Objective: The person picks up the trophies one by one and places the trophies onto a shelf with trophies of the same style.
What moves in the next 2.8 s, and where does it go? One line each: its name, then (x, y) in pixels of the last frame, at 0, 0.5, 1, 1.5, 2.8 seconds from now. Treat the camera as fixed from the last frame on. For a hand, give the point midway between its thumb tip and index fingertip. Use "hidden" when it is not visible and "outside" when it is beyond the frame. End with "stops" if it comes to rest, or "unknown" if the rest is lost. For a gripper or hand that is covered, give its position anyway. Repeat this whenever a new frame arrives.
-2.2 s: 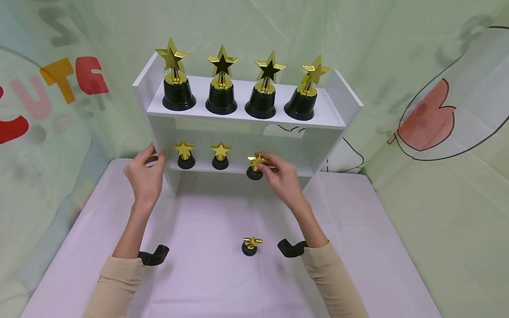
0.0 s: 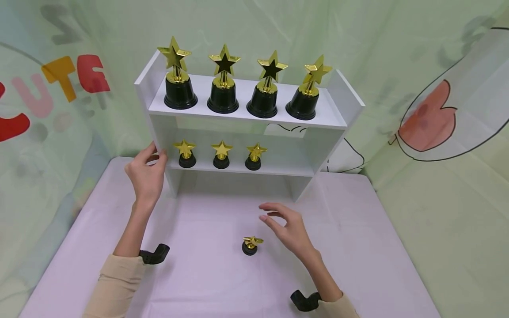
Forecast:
small gold star trophy: (251, 245) (251, 245) (250, 245) (252, 245) (282, 182)
right hand: (272, 213) (264, 242) (263, 242) (266, 240) (299, 177)

